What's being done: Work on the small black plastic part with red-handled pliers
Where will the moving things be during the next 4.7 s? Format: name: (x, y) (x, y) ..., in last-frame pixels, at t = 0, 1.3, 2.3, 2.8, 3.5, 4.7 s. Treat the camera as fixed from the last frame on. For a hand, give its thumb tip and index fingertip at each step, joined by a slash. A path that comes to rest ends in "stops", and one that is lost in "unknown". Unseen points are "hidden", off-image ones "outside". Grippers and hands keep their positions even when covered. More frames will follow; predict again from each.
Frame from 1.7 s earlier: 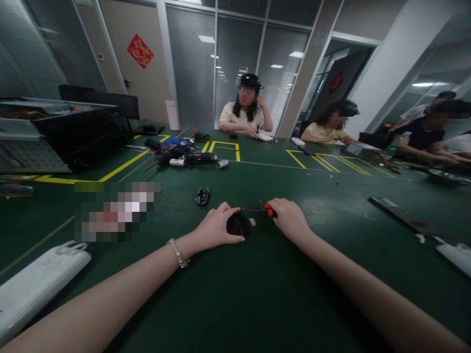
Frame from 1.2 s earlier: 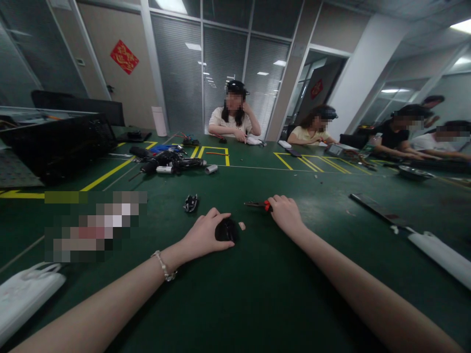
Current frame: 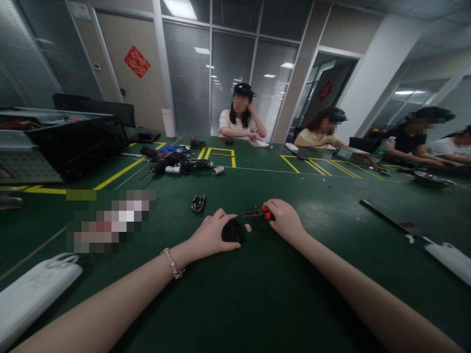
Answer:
red-handled pliers: (262, 213) (252, 223) stops
right hand: (271, 216)/(263, 208) (262, 224)/(254, 216) stops

